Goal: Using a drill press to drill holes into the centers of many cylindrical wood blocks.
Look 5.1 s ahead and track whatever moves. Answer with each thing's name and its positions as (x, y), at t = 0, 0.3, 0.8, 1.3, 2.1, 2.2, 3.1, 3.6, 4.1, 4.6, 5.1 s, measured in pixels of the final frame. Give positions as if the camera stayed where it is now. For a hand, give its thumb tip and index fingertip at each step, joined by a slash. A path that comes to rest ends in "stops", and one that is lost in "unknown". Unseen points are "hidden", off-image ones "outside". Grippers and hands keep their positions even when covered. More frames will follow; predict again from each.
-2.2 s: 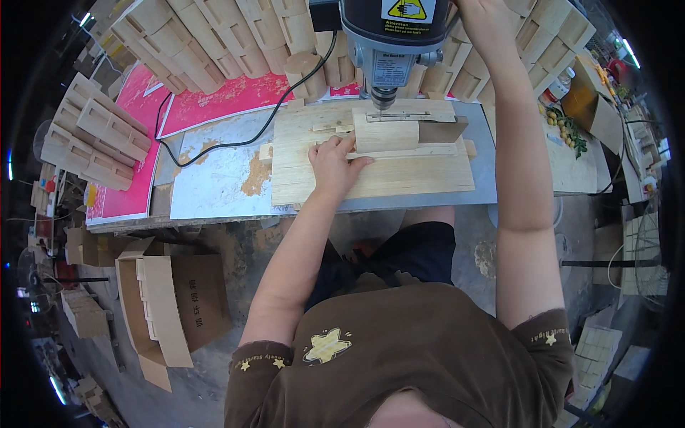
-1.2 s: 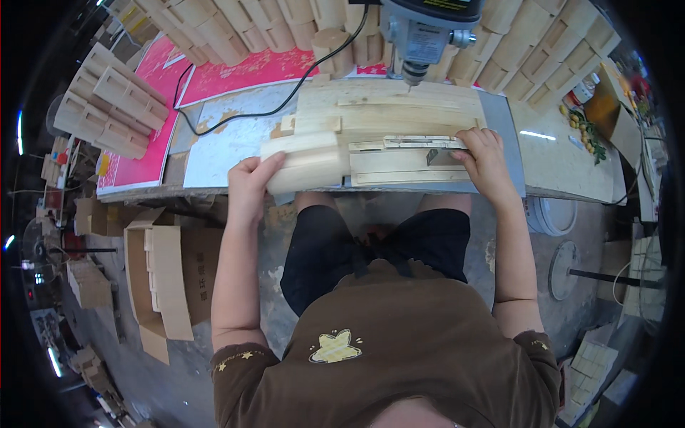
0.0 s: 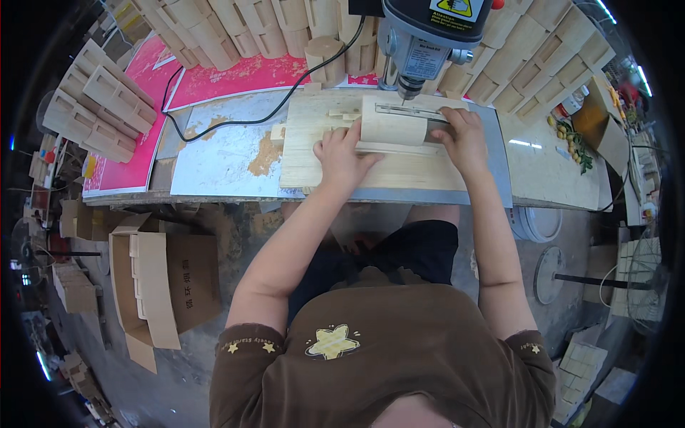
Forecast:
slotted wooden cylinder: (394, 122) (382, 119) (381, 121) (381, 121) (409, 121) (408, 120) (407, 121) (405, 121) (405, 121) (405, 121) (396, 127)
wooden drilling jig: (422, 129) (412, 125) (415, 128) (415, 127) (440, 129) (439, 129) (438, 129) (434, 129) (434, 129) (432, 128) (425, 136)
drill press feed lever with red knob: (492, 9) (492, 9) (493, 28) (470, 88) (496, 12) (499, 16) (483, 78) (495, 4) stops
left hand: (377, 162)/(362, 126) (362, 154)/(351, 119) (362, 156)/(354, 120) (361, 155)/(353, 120) (388, 153)/(377, 119) (385, 153)/(374, 120) (385, 153)/(374, 120) (359, 140)/(361, 119) (295, 132)/(291, 119) (333, 134)/(339, 118) (369, 166)/(355, 138)
right hand: (437, 136)/(443, 114) (434, 121)/(442, 95) outside/(491, 9) (460, 112)/(460, 110) outside outside/(491, 1) (479, 93)/(479, 90) (497, 23)/(488, 16) (514, 120)/(507, 108) (454, 133)/(461, 111) (456, 137)/(456, 124)

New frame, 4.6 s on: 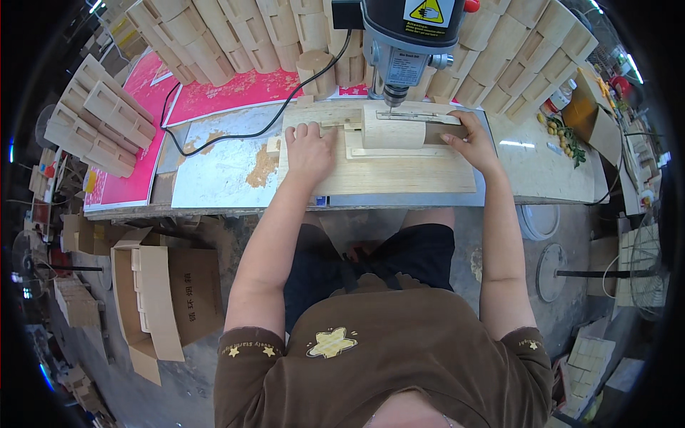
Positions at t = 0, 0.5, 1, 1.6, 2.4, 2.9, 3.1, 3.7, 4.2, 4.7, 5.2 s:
slotted wooden cylinder: (394, 127) (387, 134) (308, 182) (356, 192) (374, 128) (374, 131) (373, 130) (370, 131) (371, 131) (395, 132) (393, 132)
wooden drilling jig: (422, 134) (415, 142) (429, 190) (393, 195) (402, 132) (404, 135) (404, 134) (403, 135) (404, 135) (425, 136) (425, 136)
drill press feed lever with red knob: (469, 10) (469, 10) (469, 10) (469, 10) (469, 10) (469, 10) (469, 10) (457, 77) (454, 88) (467, 26) (453, 88)
left hand: (327, 144)/(332, 129) (363, 174)/(348, 147) (302, 194)/(294, 183) (320, 169)/(326, 188) (362, 169)/(343, 134) (358, 162)/(347, 132) (357, 162)/(347, 134) (354, 162)/(345, 136) (356, 161)/(347, 141) (377, 162)/(369, 133) (376, 160)/(368, 134)
right hand: (443, 137)/(449, 115) (446, 141)/(445, 128) (474, 178)/(471, 166) (429, 191)/(428, 177) (430, 133)/(437, 115) (446, 118)/(452, 93) (497, 14)/(493, 9) (468, 97)/(465, 94) (453, 114)/(453, 106) outside (450, 115)/(447, 114)

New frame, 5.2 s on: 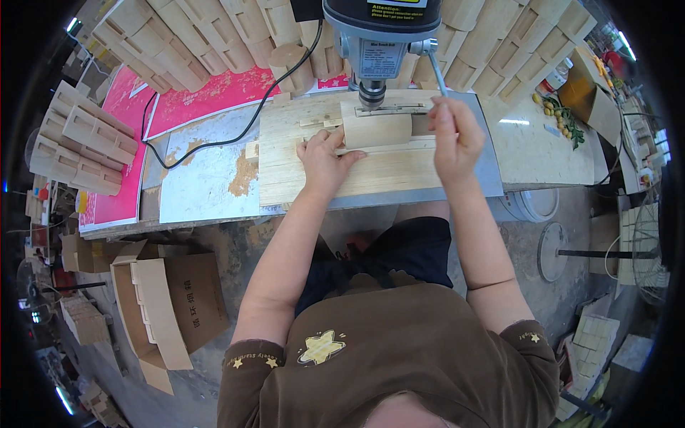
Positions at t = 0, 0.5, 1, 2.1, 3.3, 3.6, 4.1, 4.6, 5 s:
slotted wooden cylinder: (377, 125) (371, 126) (375, 124) (223, 172) (50, 126) (54, 109) (60, 110) (66, 109) (66, 109)
wooden drilling jig: (411, 126) (406, 126) (411, 124) (375, 178) (388, 178) (394, 180) (397, 185) (381, 181) (374, 179)
drill press feed lever with red knob: (438, 75) (453, 40) outside stops
left hand: (361, 156)/(350, 129) (357, 155)/(348, 137) (361, 151)/(349, 133) (222, 185)/(203, 180) (61, 121)/(54, 135) (63, 105)/(51, 124) (67, 107)/(56, 128) (210, 57)/(192, 40) (306, 86)/(288, 60)
right hand: (436, 107)/(432, 106) (460, 17)/(456, 23) (424, 113)/(423, 93) (418, 167)/(418, 148) (436, 180)/(439, 161) (442, 188)/(443, 167) (446, 196)/(448, 173) (425, 185)/(429, 162) (418, 182)/(422, 160)

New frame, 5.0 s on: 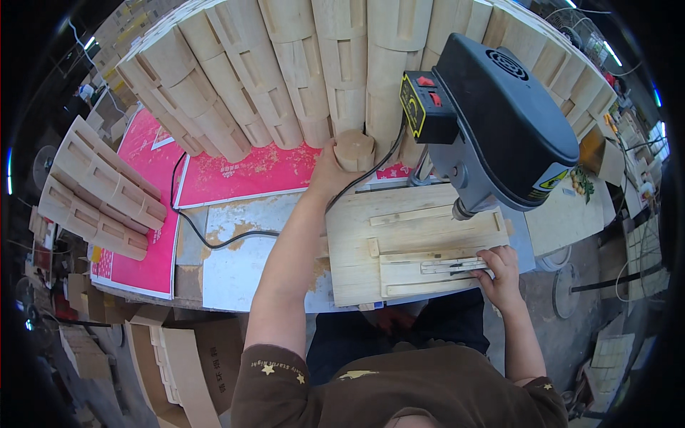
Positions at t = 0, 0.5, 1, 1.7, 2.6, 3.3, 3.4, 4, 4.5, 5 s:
slotted wooden cylinder: (354, 153) (276, 162) (373, 292) (405, 284) (450, 245) (420, 223) (420, 223) (424, 223) (417, 227) (416, 225)
wooden drilling jig: (437, 272) (434, 274) (435, 265) (454, 262) (467, 244) (447, 223) (448, 224) (450, 220) (443, 222) (442, 221)
drill press feed lever with red knob: (547, 115) (547, 115) (547, 115) (547, 115) (547, 115) (547, 115) (547, 115) (543, 129) (515, 186) (520, 185)
left hand: (361, 172)/(339, 140) (281, 159)/(253, 142) (381, 258)/(369, 233) (429, 256)/(418, 243) (425, 266)/(408, 243) (403, 253)/(391, 226) (402, 251)/(391, 228) (407, 251)/(393, 224) (401, 254)/(388, 231) (401, 254)/(389, 230)
right hand: (475, 272)/(481, 255) (471, 272)/(476, 254) (467, 255)/(472, 237) (483, 252)/(485, 234) (481, 241)/(487, 222) (456, 219)/(473, 177) (460, 219)/(483, 172) (545, 95)/(534, 109) (521, 214)/(519, 201) (530, 206)/(526, 208)

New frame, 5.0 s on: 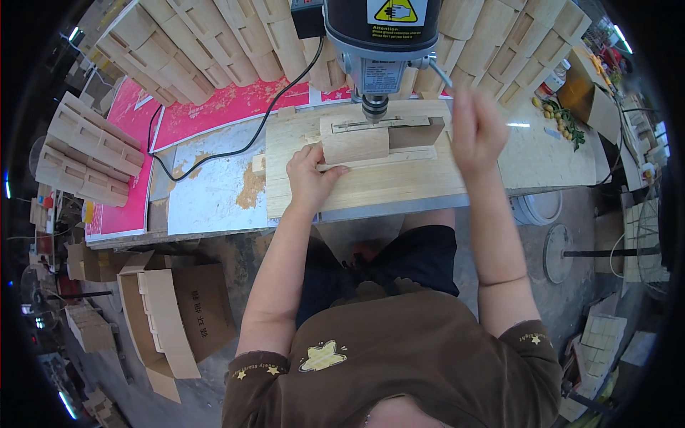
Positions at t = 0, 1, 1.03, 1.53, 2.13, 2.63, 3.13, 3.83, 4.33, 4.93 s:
slotted wooden cylinder: (354, 140) (379, 137) (379, 137) (379, 137) (345, 160) (292, 203) (307, 206) (379, 156) (358, 136) (360, 137)
wooden drilling jig: (389, 139) (412, 137) (412, 138) (412, 137) (400, 161) (366, 195) (373, 198) (404, 163) (387, 138) (393, 138)
drill press feed lever with red knob: (443, 76) (432, 89) (433, 89) (441, 17) outside outside outside outside outside (454, 40)
left hand: (344, 173)/(331, 149) (368, 166)/(353, 149) (369, 166)/(352, 146) (368, 167)/(351, 137) (327, 185)/(318, 167) (267, 193)/(269, 212) (287, 195)/(285, 214) (368, 199)/(344, 161) (342, 171)/(329, 143) (342, 171)/(328, 149)
right hand: (452, 93)/(451, 98) (428, 122)/(424, 116) (427, 122)/(424, 117) outside (433, 150)/(431, 134) (411, 178)/(407, 162) (418, 178)/(412, 160) (431, 156)/(431, 134) (411, 127)/(411, 101) (460, 8)/(464, 17)

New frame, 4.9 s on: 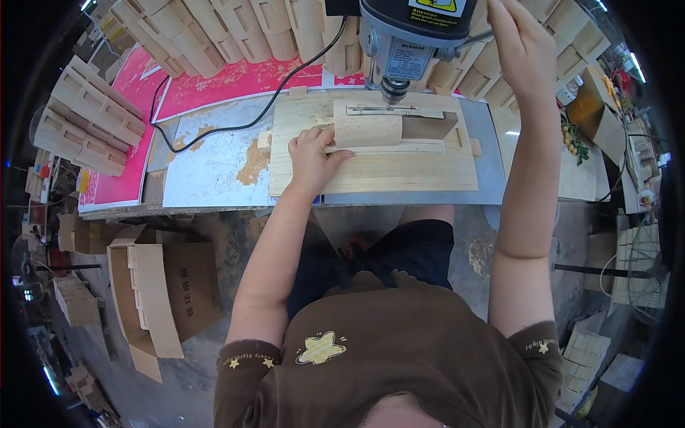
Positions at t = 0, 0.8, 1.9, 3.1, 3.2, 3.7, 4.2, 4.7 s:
slotted wooden cylinder: (368, 124) (362, 126) (387, 125) (343, 152) (301, 167) (299, 188) (318, 184) (373, 169)
wooden drilling jig: (401, 128) (397, 129) (420, 129) (394, 161) (394, 166) (368, 184) (374, 180) (399, 173)
drill press feed lever with red knob: (477, 39) (453, 82) (448, 82) outside outside hidden hidden hidden
left hand: (347, 157)/(335, 133) (345, 157)/(334, 137) (370, 155)/(359, 129) (325, 176)/(313, 159) (283, 183)/(272, 174) (278, 173)/(274, 195) (293, 164)/(295, 188) (354, 195)/(333, 166)
right hand: (488, 9)/(490, 19) (454, 109)/(449, 102) (442, 116)/(439, 106) (431, 151)/(435, 136) (431, 160)/(435, 144) (407, 172)/(412, 154) (411, 170)/(418, 153) (430, 171)/(435, 145)

